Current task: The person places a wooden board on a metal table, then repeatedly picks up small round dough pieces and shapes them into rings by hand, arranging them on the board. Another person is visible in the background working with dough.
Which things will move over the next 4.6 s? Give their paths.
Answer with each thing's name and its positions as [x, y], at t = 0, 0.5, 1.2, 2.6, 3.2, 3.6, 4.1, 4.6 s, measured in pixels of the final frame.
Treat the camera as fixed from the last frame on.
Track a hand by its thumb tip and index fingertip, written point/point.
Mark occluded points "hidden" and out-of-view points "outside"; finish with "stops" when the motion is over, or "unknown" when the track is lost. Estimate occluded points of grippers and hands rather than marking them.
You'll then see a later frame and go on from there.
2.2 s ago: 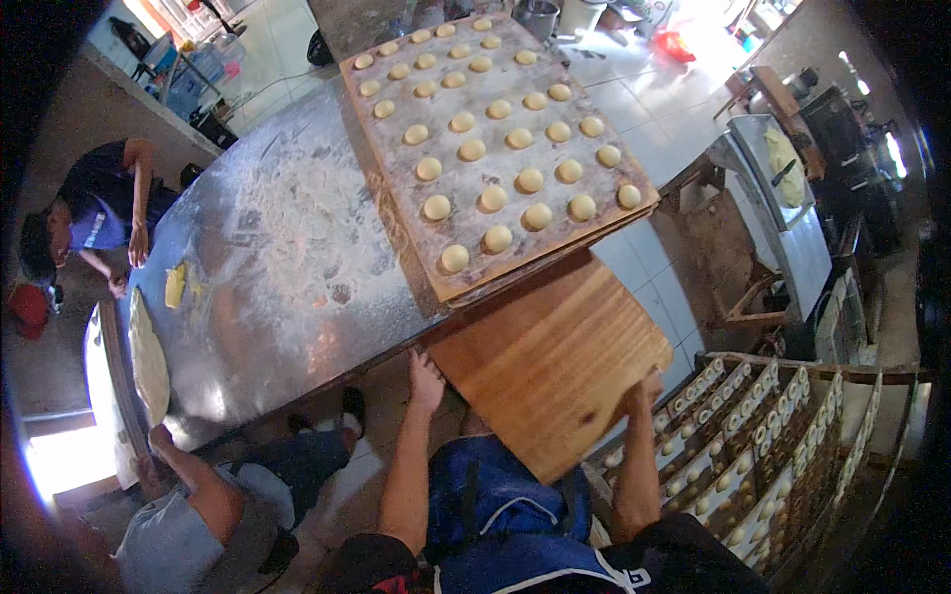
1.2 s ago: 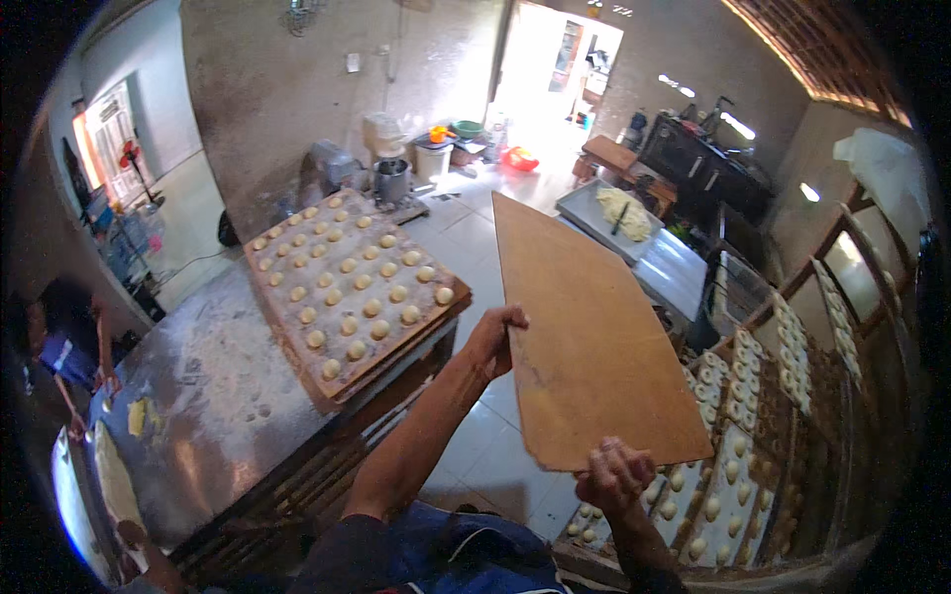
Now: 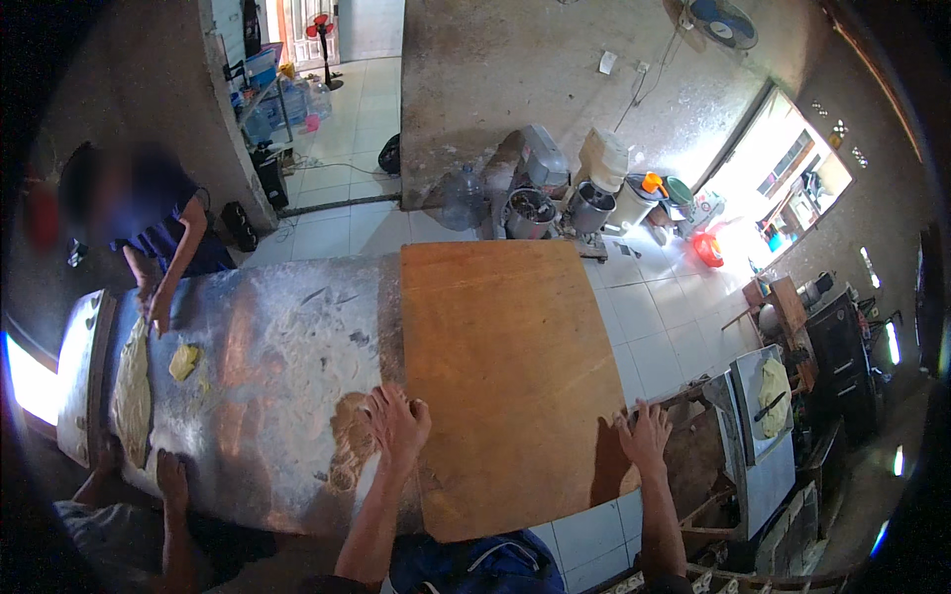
plain wooden board: [508, 383] [508, 367] [500, 364] [511, 393] [520, 396] [550, 397] [402, 442] [453, 384]
left hand: [416, 397]/[398, 386] [463, 265]/[439, 243] [476, 356]/[459, 322] [504, 451]/[480, 417] [424, 453]/[398, 459] [384, 441]/[394, 419] [329, 395]/[359, 372] [327, 418]/[363, 393]
right hand: [622, 416]/[643, 402] [514, 276]/[521, 248] [533, 364]/[526, 329] [552, 447]/[549, 409] [592, 407]/[606, 396] [636, 367]/[623, 375] [677, 350]/[655, 383] [673, 284]/[658, 299]

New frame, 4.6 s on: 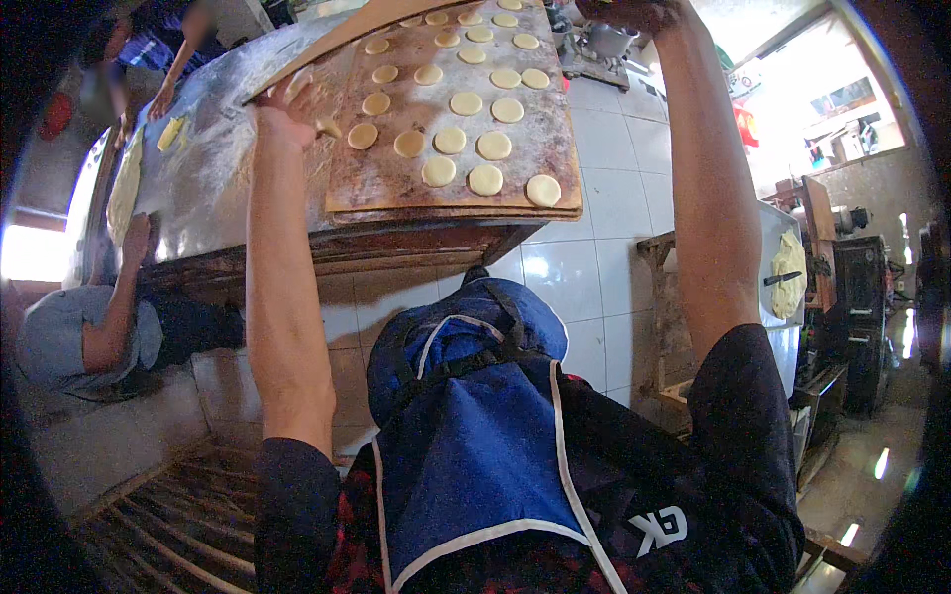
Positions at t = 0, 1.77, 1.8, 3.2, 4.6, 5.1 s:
plain wooden board: [357, 30] hidden hidden outside [305, 439] [397, 340]

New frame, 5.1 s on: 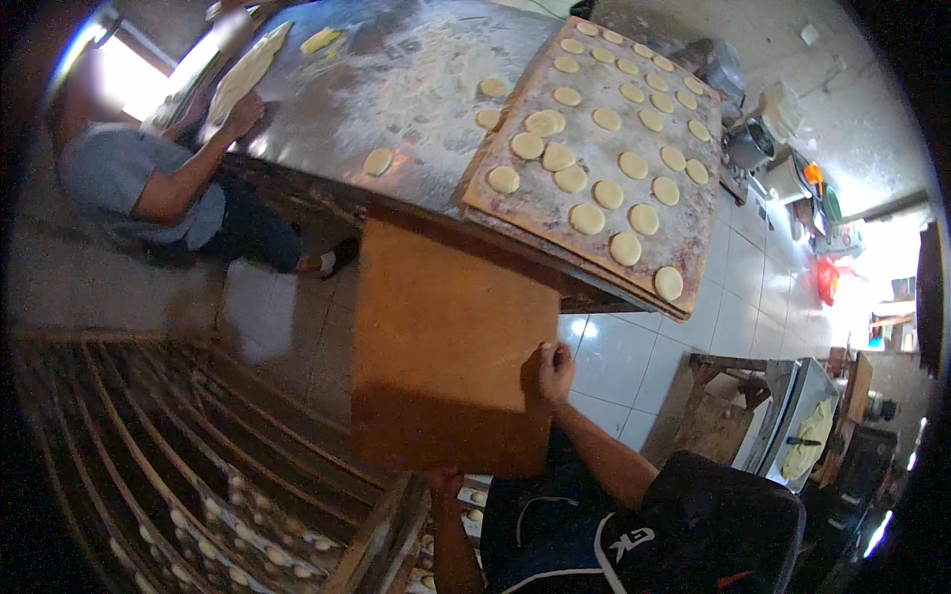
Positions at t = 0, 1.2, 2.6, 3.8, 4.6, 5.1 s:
round dough piece 1: [559, 156] [559, 156] [554, 148] [456, 110] [515, 138] [495, 178]
left hand: [436, 457]/[440, 440] [358, 165]/[353, 157] [518, 135]/[521, 129] [450, 112]/[458, 113] [496, 119]/[505, 137] [483, 161]/[487, 184]
right hand: [544, 344]/[543, 344] [509, 206]/[512, 182] [559, 152]/[584, 130] [447, 127]/[469, 106] [521, 118]/[519, 148] [493, 171]/[489, 191]

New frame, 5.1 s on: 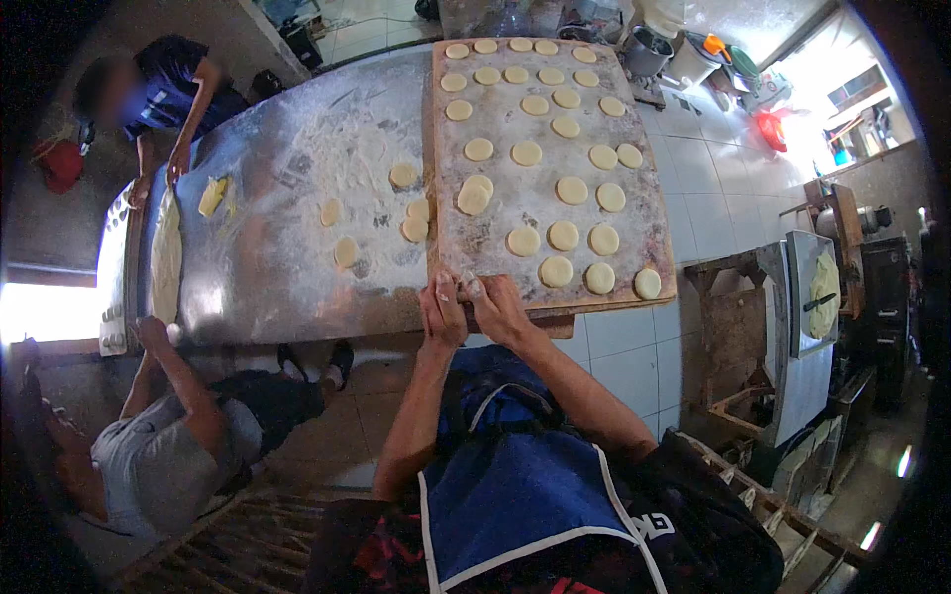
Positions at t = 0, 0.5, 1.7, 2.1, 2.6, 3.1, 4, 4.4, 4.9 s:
round dough piece 2: [523, 241] [518, 239] [381, 254] [419, 253] [471, 265] [507, 297] [514, 281] stops
round dough piece 3: [599, 278] [599, 278] [599, 278] [599, 278] [599, 278] [599, 278] [594, 283] [397, 243] [386, 226]
round dough piece 4: [556, 272] [556, 272] [556, 272] [556, 272] [556, 272] [556, 272] [554, 275] [363, 254] [358, 259]
left hand: [443, 276]/[453, 284] [453, 277]/[449, 260] [370, 249]/[365, 235] [388, 243]/[391, 235] [437, 238]/[463, 257] [503, 287]/[491, 272] [575, 288]/[569, 271] [369, 262]/[359, 238] [374, 231]/[385, 227]
right hand: [458, 285]/[461, 296] [520, 251]/[521, 224] [388, 260]/[388, 227] [436, 226]/[427, 255] [480, 245]/[472, 265] [505, 288]/[504, 297] [595, 287]/[605, 278] [410, 244]/[407, 237] [387, 232]/[400, 210]

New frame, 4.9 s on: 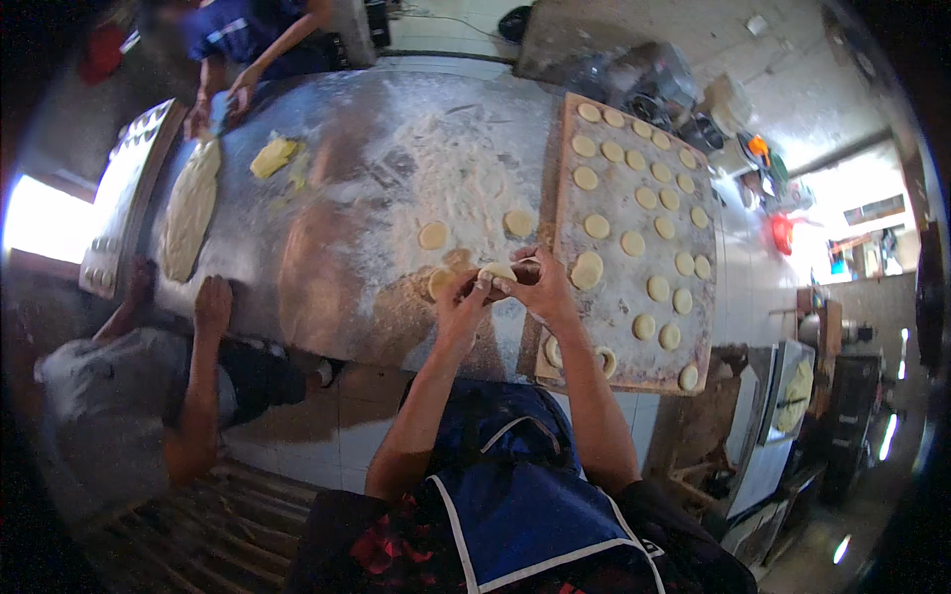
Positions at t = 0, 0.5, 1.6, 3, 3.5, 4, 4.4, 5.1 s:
round dough piece 3: [498, 273] [541, 300] [622, 356] [637, 370] stops
round dough piece 5: [670, 336] [670, 336] [670, 336] [638, 324] [478, 258] [549, 285] [612, 279] [670, 358]
round dough piece 6: [643, 327] [643, 327] [643, 327] [546, 308] [453, 279] [467, 289] stops
left hand: [486, 275]/[492, 272] [535, 311]/[536, 278] [633, 340]/[616, 340] [540, 311]/[542, 295] [464, 273]/[459, 262] [541, 289]/[537, 262] [591, 261]/[591, 276] [669, 336]/[645, 343]
right hand: [500, 281]/[515, 261] [575, 278]/[554, 276] [621, 348]/[618, 340] [637, 329]/[640, 322] [481, 265]/[490, 246] [558, 264]/[544, 263] [620, 273]/[591, 292] [681, 351]/[652, 351]

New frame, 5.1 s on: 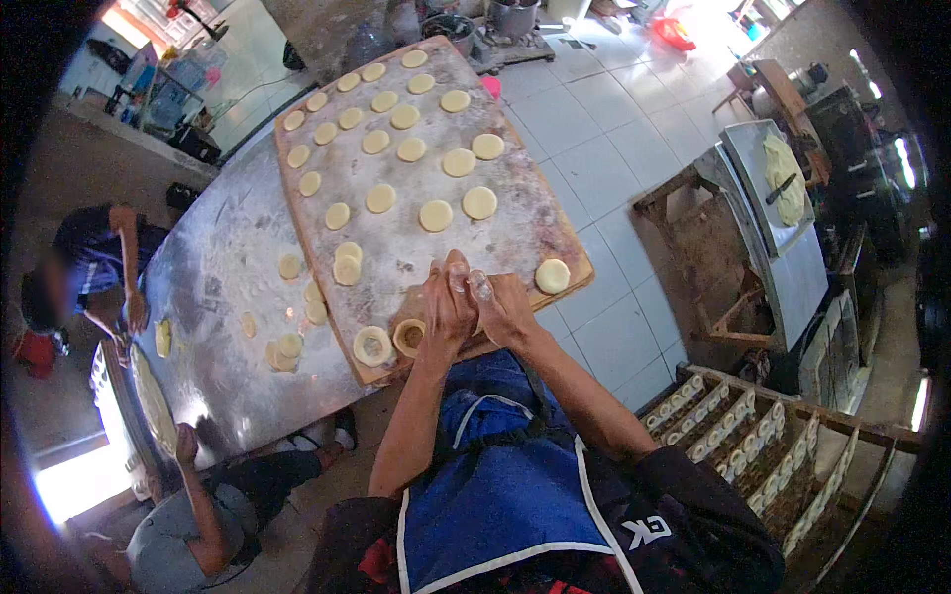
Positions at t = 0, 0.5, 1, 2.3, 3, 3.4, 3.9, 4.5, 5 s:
round dough piece 5: [473, 288] [512, 287] stops
round dough piece 7: [553, 276] [543, 274] [550, 282] [300, 331] [406, 290] [485, 267] [549, 280] stops
round dough piece 8: [435, 215] [435, 215] [435, 215] [435, 215] [435, 215] [435, 215] [435, 215] [433, 208] [404, 258]
left hand: [456, 264]/[459, 280] [483, 262]/[473, 258] [453, 299]/[442, 288] [296, 335]/[286, 310] [381, 266]/[405, 265] [471, 246]/[471, 251] [531, 247]/[533, 262] [463, 215]/[455, 190] [407, 265]/[389, 252]
right hand: [473, 274]/[461, 288] [530, 295]/[540, 267] [553, 286]/[563, 272] [298, 308]/[294, 300] [405, 266]/[420, 290] [481, 250]/[484, 278] [546, 273]/[545, 275] [538, 230]/[537, 205] [472, 217]/[474, 205]

